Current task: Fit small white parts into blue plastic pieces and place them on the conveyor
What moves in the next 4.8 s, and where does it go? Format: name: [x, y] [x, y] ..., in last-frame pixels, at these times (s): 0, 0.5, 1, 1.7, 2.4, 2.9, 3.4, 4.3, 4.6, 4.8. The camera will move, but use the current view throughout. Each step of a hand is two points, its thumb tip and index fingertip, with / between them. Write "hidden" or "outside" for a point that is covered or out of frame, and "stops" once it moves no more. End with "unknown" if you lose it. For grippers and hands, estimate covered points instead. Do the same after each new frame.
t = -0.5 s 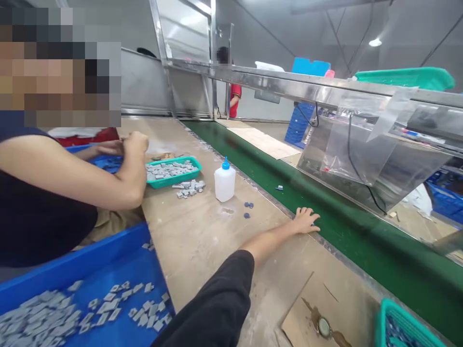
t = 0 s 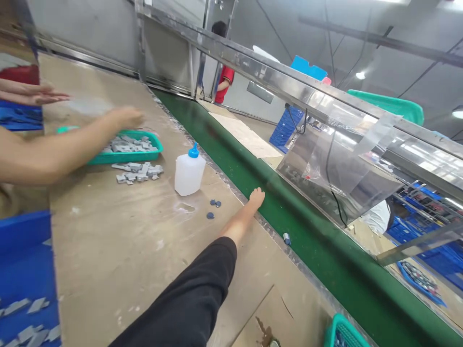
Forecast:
blue and white plastic piece: [263, 225] [270, 254] [293, 315] [276, 302] [281, 325] [289, 341] [317, 340] [322, 265] stops
blue and white plastic piece: hidden [234, 174] [234, 174] [234, 174] [234, 174] [234, 174] [234, 174] [275, 202] [302, 223] [328, 263]
small dark blue cap: hidden outside outside outside [280, 329] [281, 346] hidden hidden hidden hidden
left hand: [271, 196]/[268, 192] [259, 244]/[265, 250] [271, 311]/[278, 298] [269, 321]/[275, 298] [273, 339]/[280, 319] [273, 344]/[286, 329] [288, 316]/[300, 316] [259, 195]/[257, 195] [276, 214]/[273, 212] [287, 240]/[286, 236]

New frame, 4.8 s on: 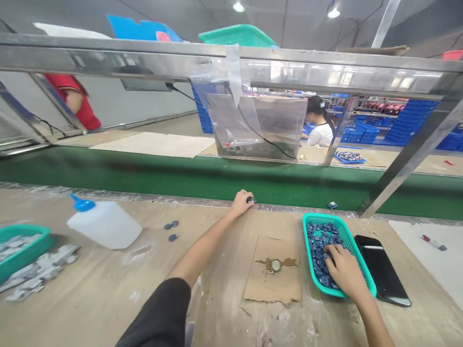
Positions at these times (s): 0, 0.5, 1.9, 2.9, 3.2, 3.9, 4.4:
blue and white plastic piece: [250, 200] [231, 230] [236, 259] [237, 267] [241, 270] [242, 273] [252, 292]
small dark blue cap: hidden hidden [280, 262] [275, 259] [266, 264] [267, 269] [272, 286]
left hand: [252, 202]/[250, 200] [238, 225]/[239, 216] [262, 270]/[262, 252] [264, 273]/[262, 259] [265, 276]/[264, 263] [264, 276]/[265, 263] [267, 290]/[270, 279]
right hand: [328, 256]/[324, 253] [327, 255]/[317, 244] [278, 268]/[277, 260] [278, 261]/[280, 254] [268, 266]/[283, 252] [267, 271]/[280, 262] [268, 289]/[267, 271]

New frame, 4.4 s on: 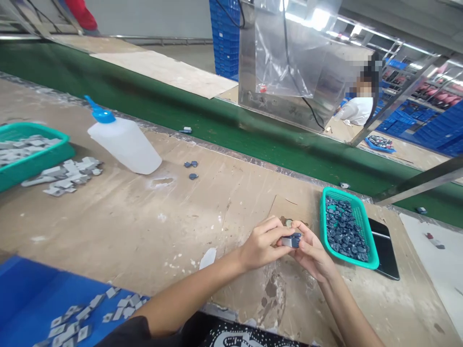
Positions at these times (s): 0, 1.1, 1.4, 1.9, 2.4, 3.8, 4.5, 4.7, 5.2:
blue and white plastic piece: [289, 241] [268, 165] [265, 160] [331, 180] stops
blue and white plastic piece: [187, 129] [187, 129] [187, 129] [238, 162] [275, 186] [270, 209] [271, 219] [270, 218] [282, 206]
small dark blue cap: hidden hidden [345, 225] [360, 224] [348, 227] [295, 217] [286, 219] [284, 219] [282, 208]
left hand: [291, 242]/[295, 234] [269, 169]/[274, 165] [267, 160]/[270, 152] [231, 141]/[233, 142] [262, 191]/[263, 189] [277, 220]/[282, 210] [281, 225]/[282, 216] [280, 223]/[281, 217] [279, 215]/[279, 204]
right hand: [297, 242]/[289, 226] [343, 231]/[337, 223] [345, 229]/[340, 224] [359, 228]/[357, 219] [350, 228]/[345, 223] [295, 217]/[303, 212] [285, 221]/[299, 214] [284, 222]/[297, 218] [303, 221]/[311, 208]

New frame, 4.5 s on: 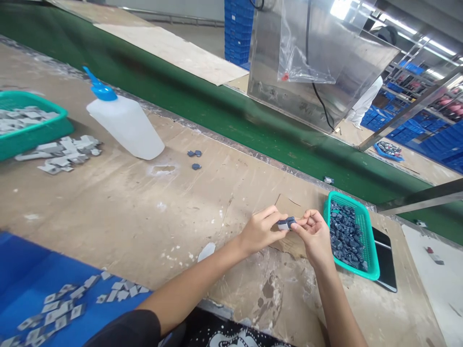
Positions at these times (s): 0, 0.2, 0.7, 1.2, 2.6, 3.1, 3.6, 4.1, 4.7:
blue and white plastic piece: [284, 225] [282, 224] [288, 209] [285, 159] [372, 194] stops
small dark blue cap: [291, 222] [290, 221] [288, 209] hidden hidden hidden hidden hidden hidden
left hand: [286, 227]/[287, 218] [284, 226]/[287, 219] [284, 216]/[285, 206] [281, 163]/[284, 158] [363, 275]/[381, 276] [357, 268]/[366, 267] [337, 251]/[340, 262] [341, 259]/[343, 267] [338, 301]/[318, 302]
right hand: [291, 224]/[305, 218] [290, 225]/[303, 222] [310, 226]/[319, 214] [350, 244]/[352, 229] [390, 296]/[438, 296] [375, 289]/[422, 285] [363, 281]/[401, 272] [373, 279]/[378, 249] [356, 278]/[342, 244]

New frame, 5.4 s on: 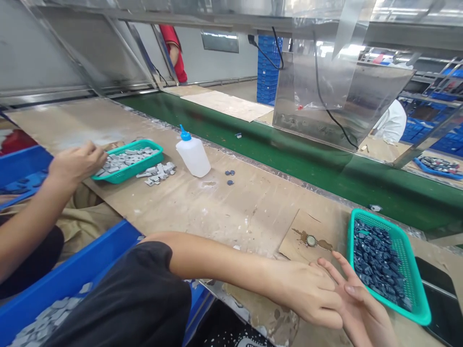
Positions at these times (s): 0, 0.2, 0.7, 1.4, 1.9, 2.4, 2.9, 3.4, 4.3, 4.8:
blue and white plastic piece: [238, 135] [238, 135] [238, 135] [238, 135] [238, 135] [238, 135] [264, 154] [287, 170] [288, 213] [284, 216]
small dark blue cap: hidden hidden hidden hidden hidden hidden hidden hidden [325, 231] [311, 237]
left hand: [338, 315]/[322, 310] [328, 320]/[309, 317] [331, 320]/[315, 321] [331, 332]/[314, 332] [328, 294]/[311, 295] [268, 165]/[273, 155] [275, 152]/[277, 149] [289, 175]/[286, 174] [293, 226]/[297, 216] [297, 232]/[301, 221]
right hand: [349, 280]/[335, 254] [344, 282]/[331, 258] [345, 288]/[335, 261] [357, 300]/[344, 262] [382, 287]/[381, 265] [362, 244]/[354, 241] [373, 237]/[366, 237] [373, 241]/[366, 236] [326, 234]/[325, 231] [317, 242]/[311, 238]

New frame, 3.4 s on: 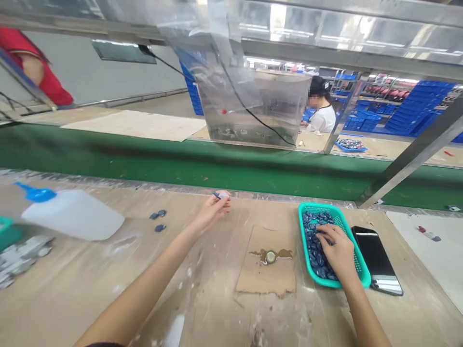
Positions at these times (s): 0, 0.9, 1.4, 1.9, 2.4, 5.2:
blue and white plastic piece: [221, 196] [212, 265] [210, 269] [220, 270] [220, 272] [248, 197]
small dark blue cap: hidden [277, 247] [269, 256] [265, 254] [257, 256] hidden
left hand: [229, 198]/[229, 195] [246, 255]/[248, 241] [251, 260]/[253, 244] [255, 267]/[257, 252] [256, 267]/[254, 256] [209, 246]/[213, 227]
right hand: [321, 233]/[315, 229] [278, 250]/[278, 246] [275, 258]/[269, 258] [267, 257]/[275, 249] [259, 259]/[272, 253] unknown

